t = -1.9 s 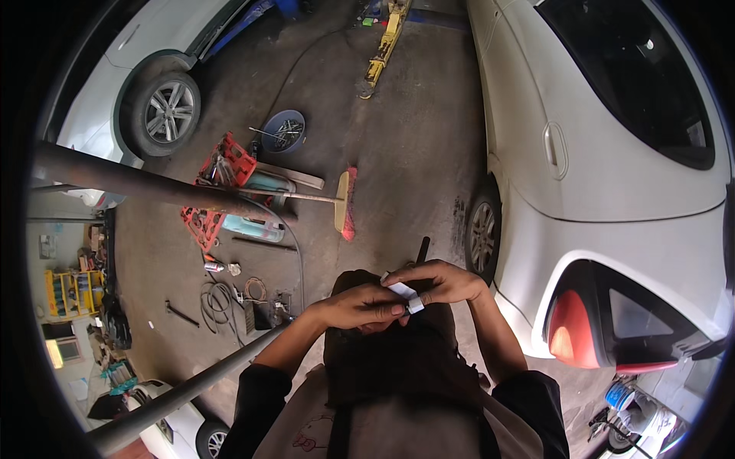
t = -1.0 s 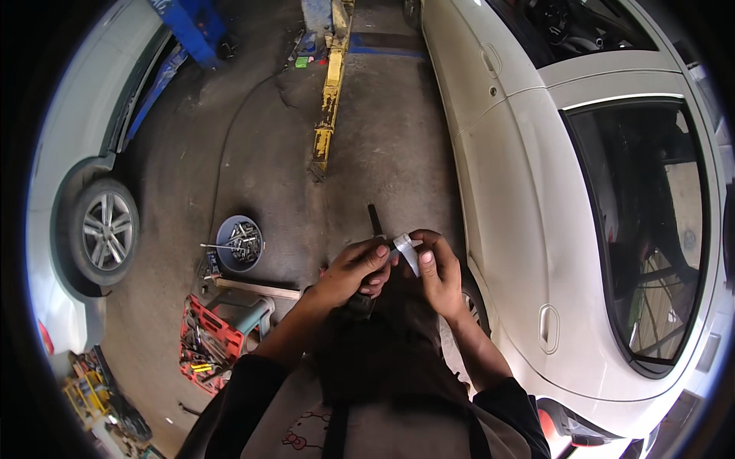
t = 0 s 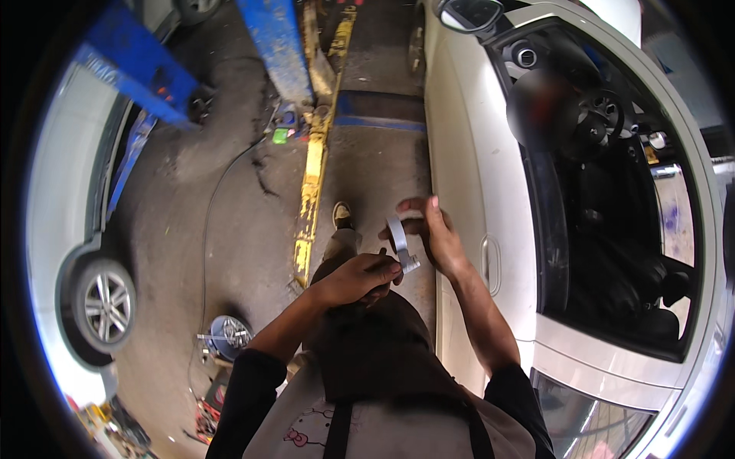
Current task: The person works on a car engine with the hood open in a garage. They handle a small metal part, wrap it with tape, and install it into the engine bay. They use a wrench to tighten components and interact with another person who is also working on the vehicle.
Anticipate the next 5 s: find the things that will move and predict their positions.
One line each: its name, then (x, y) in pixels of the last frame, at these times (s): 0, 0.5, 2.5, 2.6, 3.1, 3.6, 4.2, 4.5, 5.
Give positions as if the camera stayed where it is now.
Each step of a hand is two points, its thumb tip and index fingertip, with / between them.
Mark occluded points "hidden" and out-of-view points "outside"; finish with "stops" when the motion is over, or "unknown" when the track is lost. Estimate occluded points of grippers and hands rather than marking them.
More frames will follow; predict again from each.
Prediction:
black ignition coil with cable: (381, 285) (381, 84) outside outside outside outside outside outside outside
roll of white tape: (400, 233) (406, 68) outside outside outside outside outside outside outside
left hand: (398, 265)/(393, 283) (397, 72)/(390, 91) outside outside outside outside outside outside outside
right hand: (431, 198)/(404, 212) (432, 49)/(409, 70) outside outside outside outside outside outside outside

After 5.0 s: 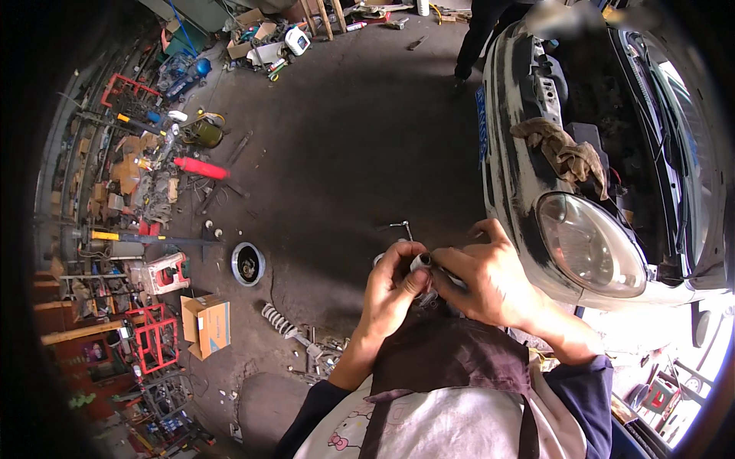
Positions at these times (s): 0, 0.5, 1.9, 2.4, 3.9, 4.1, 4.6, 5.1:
black ignition coil with cable: (421, 294) (437, 298) (435, 302) (431, 309) (434, 293) (432, 291) (426, 231) (432, 186)
roll of white tape: (448, 273) (465, 284) (430, 238) (455, 266) (465, 267) (473, 263) (471, 214) (460, 180)
left hand: (427, 270)/(425, 253) (429, 267)/(437, 259) (447, 257)/(458, 263) (424, 264)/(437, 262) (431, 280)/(448, 286) (432, 279)/(451, 287) (414, 214)/(430, 204) (422, 172)/(434, 169)
right hand: (438, 280)/(445, 265) (461, 297)/(462, 288) (416, 253)/(411, 231) (457, 275)/(450, 251) (458, 267)/(442, 261) (459, 270)/(438, 265) (450, 220)/(442, 178) (430, 172)/(436, 151)

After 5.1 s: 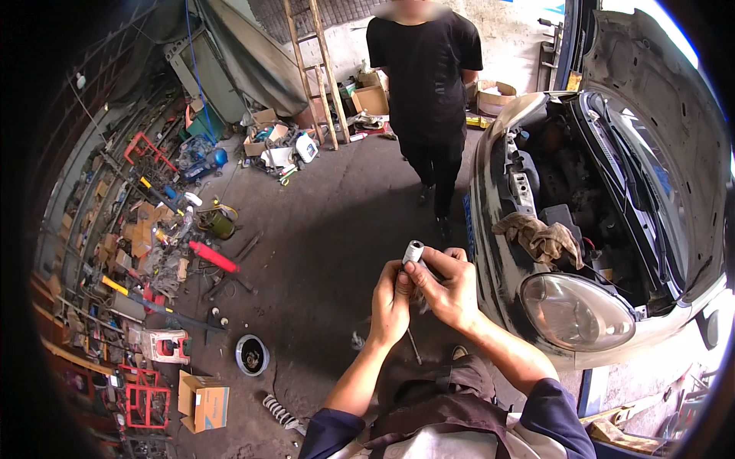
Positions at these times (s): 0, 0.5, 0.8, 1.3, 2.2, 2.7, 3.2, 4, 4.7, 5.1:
black ignition coil with cable: (412, 281) (409, 293) (397, 312) (389, 309) (378, 312) (334, 321) (355, 317) (402, 238) (478, 152) (466, 126)
roll of white tape: (432, 275) (440, 271) (434, 285) hidden hidden hidden (552, 315) (648, 254) stops
left hand: (404, 272)/(415, 269) (406, 271)/(417, 274) (396, 282)/(413, 301) (394, 296)/(389, 290) (374, 289)/(374, 298) (329, 295)/(334, 295) (357, 293)/(358, 287) (415, 207)/(411, 215) (496, 135)/(494, 150) (481, 105)/(487, 113)
right hand: (410, 271)/(415, 257) (419, 266)/(418, 259) (418, 293)/(414, 270) (393, 307)/(392, 287) (381, 309)/(386, 307) (360, 341)/(363, 336) (549, 310)/(551, 308) (639, 258)/(647, 253) (461, 181)/(475, 174) (451, 139)/(467, 151)

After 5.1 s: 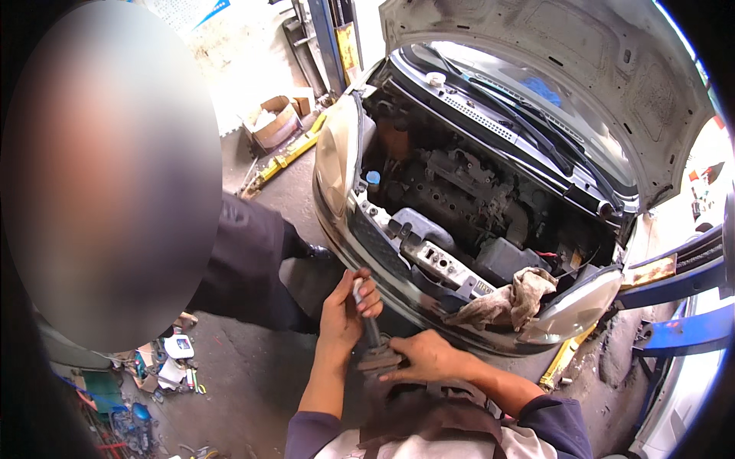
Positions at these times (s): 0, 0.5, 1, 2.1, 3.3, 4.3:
black ignition coil with cable: (372, 335) (386, 290) (419, 208) (403, 187) stops
left hand: (347, 270)/(367, 275) (366, 237)/(386, 239) (405, 213)/(406, 206) (395, 186)/(398, 186) (409, 186)/(406, 188) (411, 191)/(407, 190)
right hand: (383, 379)/(402, 355) (393, 323)/(403, 302) (410, 226)/(427, 228) (468, 214)/(479, 213) (465, 229)/(475, 222) (465, 225)/(473, 218)

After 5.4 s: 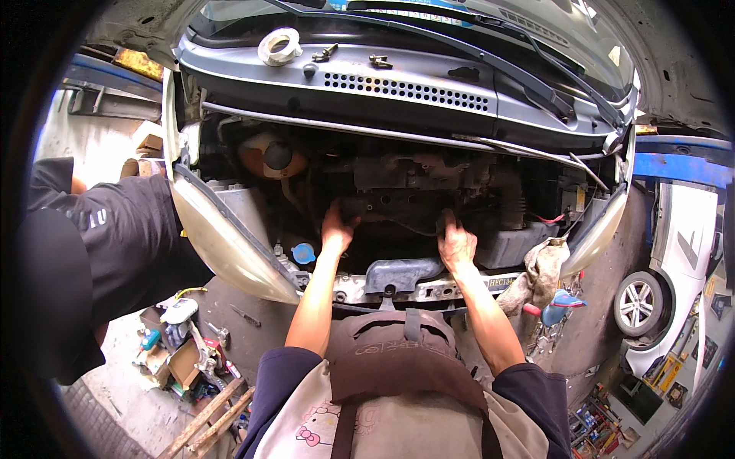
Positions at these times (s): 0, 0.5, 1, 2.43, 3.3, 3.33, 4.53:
right hand: (443, 227)/(448, 210) (444, 214)/(454, 201) (443, 221)/(448, 205) (435, 215)/(435, 216) (358, 214)/(377, 200) (358, 214)/(377, 201) (367, 212)/(380, 212)

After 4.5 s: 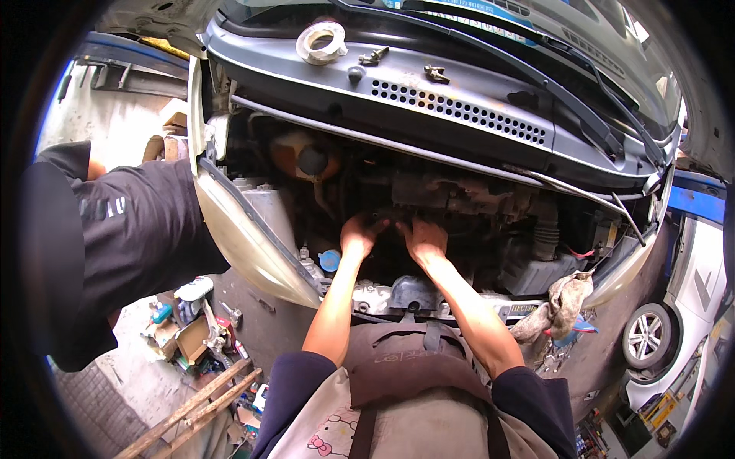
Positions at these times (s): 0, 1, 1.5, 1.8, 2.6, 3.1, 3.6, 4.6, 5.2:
left hand: (386, 222)/(377, 215) (389, 222)/(371, 221) (393, 222)/(374, 228) (393, 222)/(373, 227) (388, 207)/(373, 205) stops

